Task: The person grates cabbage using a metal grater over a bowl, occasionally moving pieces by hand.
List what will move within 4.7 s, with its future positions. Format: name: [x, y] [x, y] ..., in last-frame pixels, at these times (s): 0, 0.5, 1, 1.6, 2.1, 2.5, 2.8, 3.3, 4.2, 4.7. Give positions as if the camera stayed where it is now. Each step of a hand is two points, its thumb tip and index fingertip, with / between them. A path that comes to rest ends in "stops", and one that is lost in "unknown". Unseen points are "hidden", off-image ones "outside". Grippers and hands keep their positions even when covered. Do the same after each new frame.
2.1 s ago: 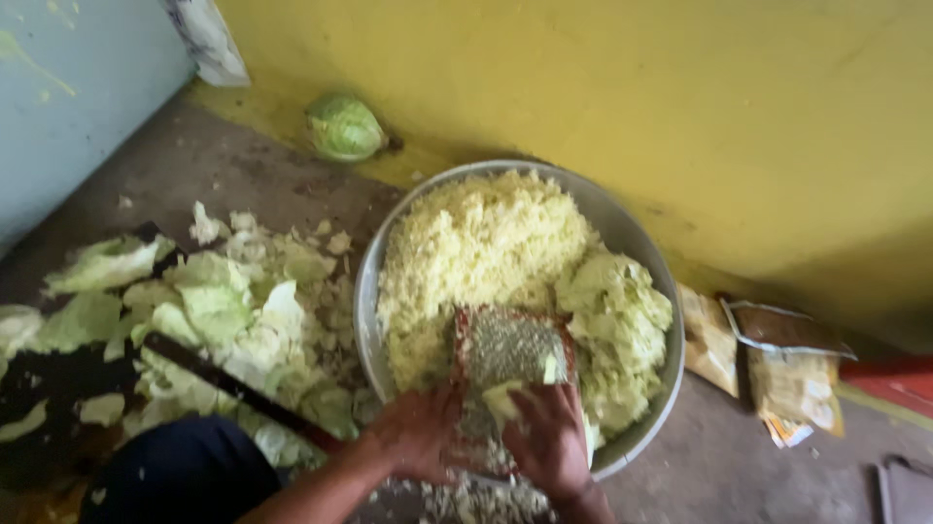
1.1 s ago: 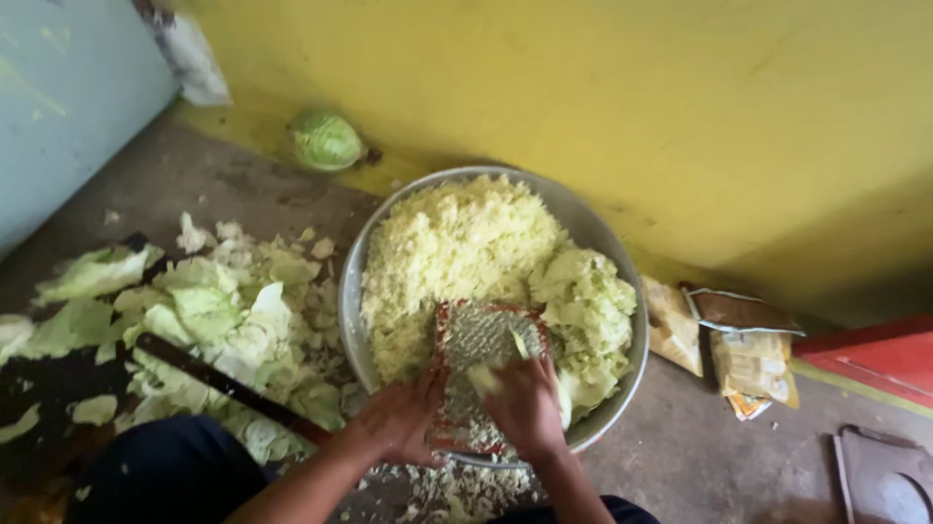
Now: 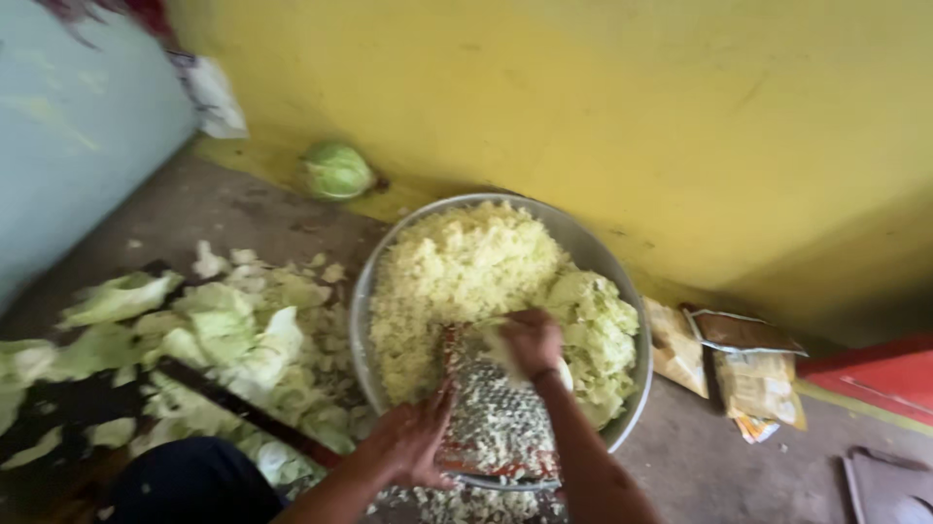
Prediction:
pale green cabbage chunk: [518, 346] [535, 409] [526, 405] [510, 329] [496, 326] [506, 382] [505, 347] [503, 314] [507, 403] [502, 400]
right hand: [505, 331]/[511, 324] [564, 381]/[547, 360] [508, 410]/[529, 375] [490, 345]/[505, 321] [477, 339]/[489, 315] [485, 389]/[495, 365] [488, 358]/[497, 337] [490, 315]/[498, 301] [493, 421]/[498, 392] [484, 409]/[491, 384]

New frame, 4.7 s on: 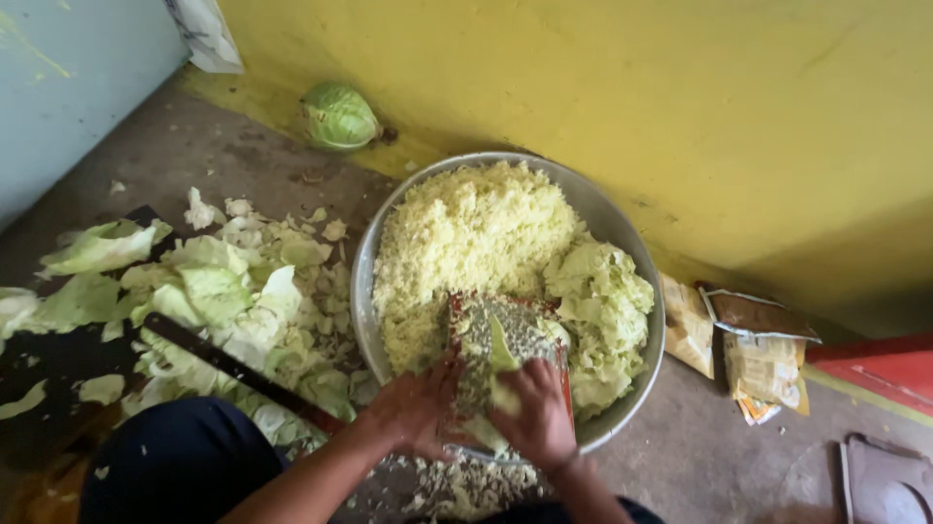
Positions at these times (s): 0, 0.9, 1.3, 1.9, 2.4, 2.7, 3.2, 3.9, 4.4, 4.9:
pale green cabbage chunk: [512, 384] [584, 378] [512, 340] [517, 342] [518, 375] [506, 304] [498, 290] [606, 379] [559, 393] [538, 380]
right hand: [493, 392]/[500, 367] [615, 344]/[598, 333] [491, 347]/[503, 324] [497, 351]/[509, 333] [493, 388]/[502, 368] [480, 315]/[493, 302] [482, 290]/[495, 279] [654, 346]/[599, 333] [553, 393]/[567, 365] [571, 400]/[588, 365]

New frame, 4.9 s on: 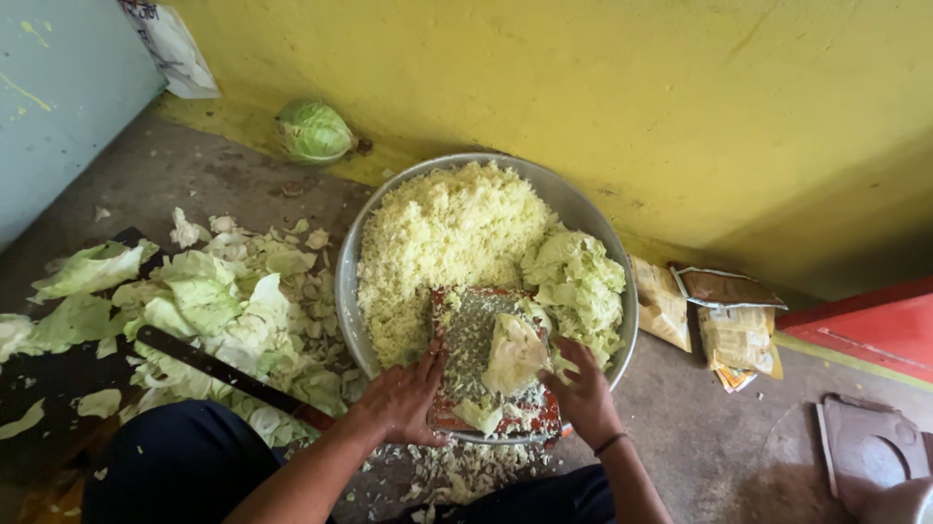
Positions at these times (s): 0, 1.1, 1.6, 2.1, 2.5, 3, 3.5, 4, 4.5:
pale green cabbage chunk: [515, 354] [566, 330] [602, 318] [519, 388] [509, 359] [493, 305] [521, 393] [505, 321] [517, 276]
left hand: [440, 456]/[436, 351] [443, 453]/[439, 348] [442, 453]/[442, 346] [444, 457]/[439, 354] [443, 445]/[439, 349] [444, 457]/[442, 353] [445, 450]/[438, 351] [438, 452]/[436, 351] [444, 426]/[444, 338]
right hand: [546, 368]/[560, 336] [579, 390]/[579, 300] [681, 342]/[640, 303] [501, 426]/[505, 362] [496, 365]/[501, 355] [480, 315]/[491, 300] [504, 394]/[510, 378] [495, 324]/[502, 322] [507, 282]/[518, 286]

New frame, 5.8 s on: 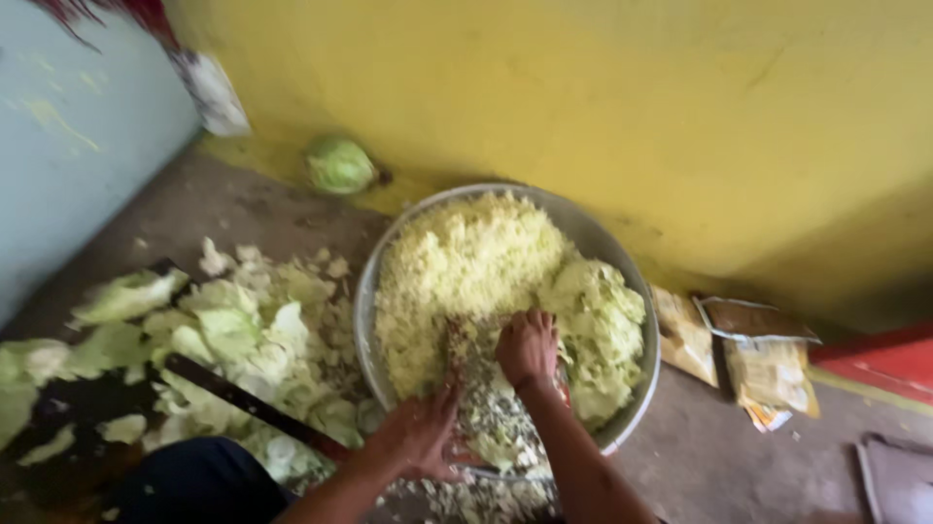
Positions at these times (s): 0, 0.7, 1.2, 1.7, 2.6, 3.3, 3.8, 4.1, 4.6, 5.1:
pale green cabbage chunk: [513, 338] [526, 386] [532, 386] [521, 328] [538, 391] [504, 319] [514, 398] [507, 323] [506, 323] [519, 414]
right hand: [509, 331]/[514, 330] [527, 379]/[529, 382] [537, 363]/[539, 361] [526, 335]/[528, 319] [549, 386]/[555, 379] [500, 332]/[506, 329] [522, 399]/[533, 410] [502, 323]/[513, 331] [510, 330]/[518, 336] [532, 399]/[542, 412]

